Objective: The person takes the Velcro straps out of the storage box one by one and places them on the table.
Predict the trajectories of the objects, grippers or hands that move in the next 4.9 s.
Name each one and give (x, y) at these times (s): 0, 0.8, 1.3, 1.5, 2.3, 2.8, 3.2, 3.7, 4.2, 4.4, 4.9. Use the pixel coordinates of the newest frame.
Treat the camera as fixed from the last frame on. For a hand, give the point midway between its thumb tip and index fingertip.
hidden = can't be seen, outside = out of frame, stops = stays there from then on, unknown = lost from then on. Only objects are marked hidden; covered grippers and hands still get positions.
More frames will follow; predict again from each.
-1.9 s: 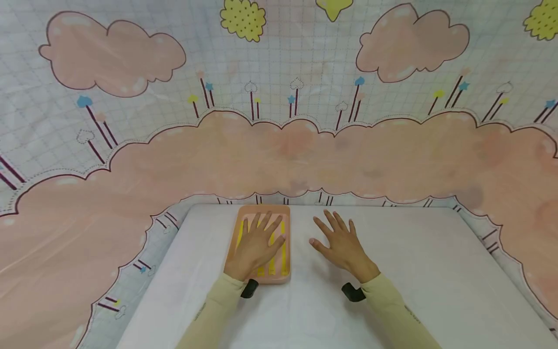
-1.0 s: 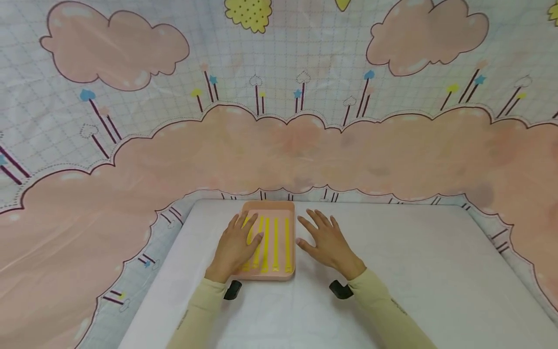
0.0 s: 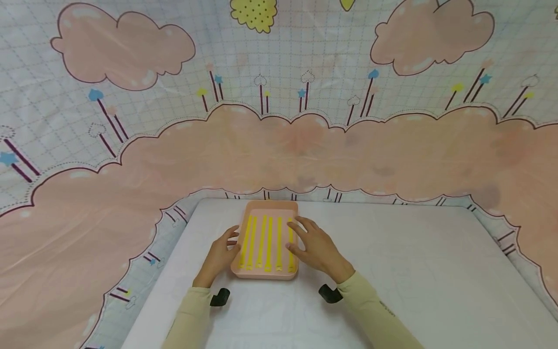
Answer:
right hand: (281, 233) (273, 236) (273, 236) (268, 239) (247, 237) (243, 237) (244, 240) (246, 239) (250, 243) stops

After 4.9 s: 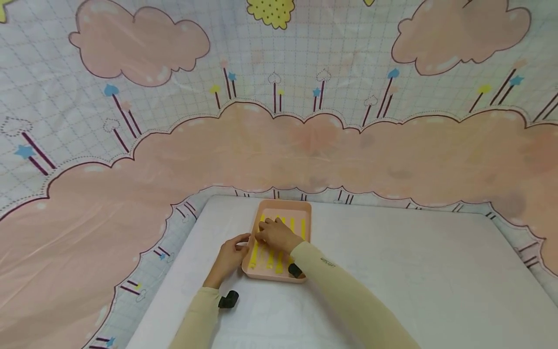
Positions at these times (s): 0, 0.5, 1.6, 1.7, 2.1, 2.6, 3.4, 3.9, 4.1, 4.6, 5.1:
yellow Velcro strap: (266, 243) (270, 244) (284, 234) (285, 233) (287, 233) (304, 221) (327, 228) (324, 233) (324, 235) (322, 240) (321, 240)
right hand: (258, 241) (259, 238) (273, 229) (276, 228) (285, 223) (307, 214) (326, 219) (324, 223) (322, 223) (319, 231) (320, 232)

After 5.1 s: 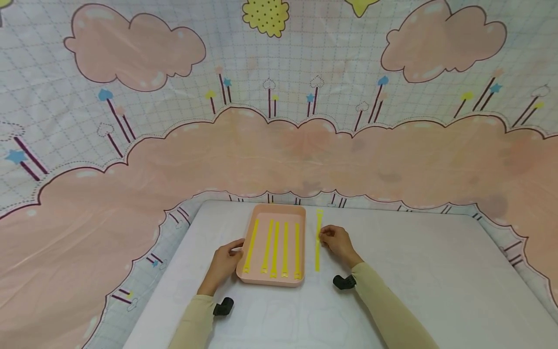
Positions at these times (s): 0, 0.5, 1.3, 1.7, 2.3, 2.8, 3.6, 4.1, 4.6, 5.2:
right hand: (314, 235) (315, 234) (314, 230) (311, 226) (295, 228) (278, 235) (256, 246) (254, 246) (250, 249) (247, 252)

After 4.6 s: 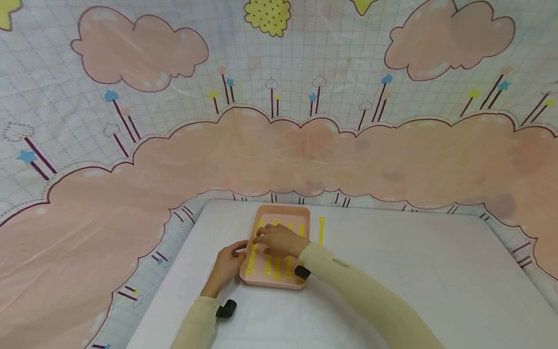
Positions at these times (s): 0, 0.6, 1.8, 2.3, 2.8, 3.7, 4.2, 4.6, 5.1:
yellow Velcro strap: (255, 248) (255, 247) (260, 249) (259, 249) (260, 248) (270, 239) (275, 231) (282, 230) (287, 228)
right hand: (253, 248) (250, 250) (250, 249) (248, 246) (251, 243) (262, 236) (268, 233) (273, 231) (283, 231)

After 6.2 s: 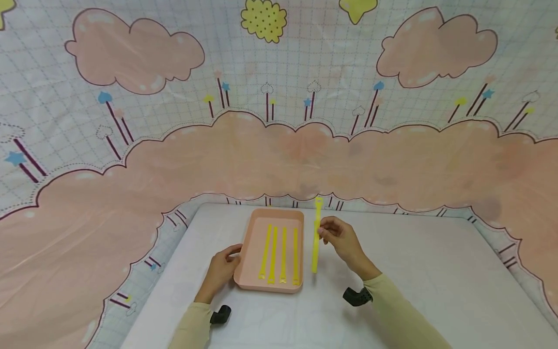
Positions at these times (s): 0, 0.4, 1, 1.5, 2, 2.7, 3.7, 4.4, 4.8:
right hand: (312, 228) (319, 227) (324, 235) (323, 237) (324, 236) (323, 239) (325, 235) (321, 225) (315, 225)

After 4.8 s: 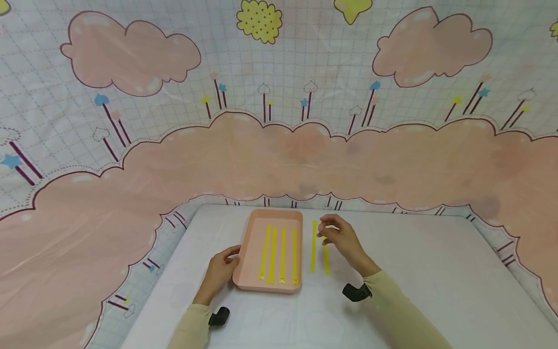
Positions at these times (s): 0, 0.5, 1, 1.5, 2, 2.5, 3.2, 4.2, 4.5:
right hand: (314, 225) (306, 228) (292, 236) (275, 242) (261, 247) (250, 248) (249, 247) (256, 251) (251, 252)

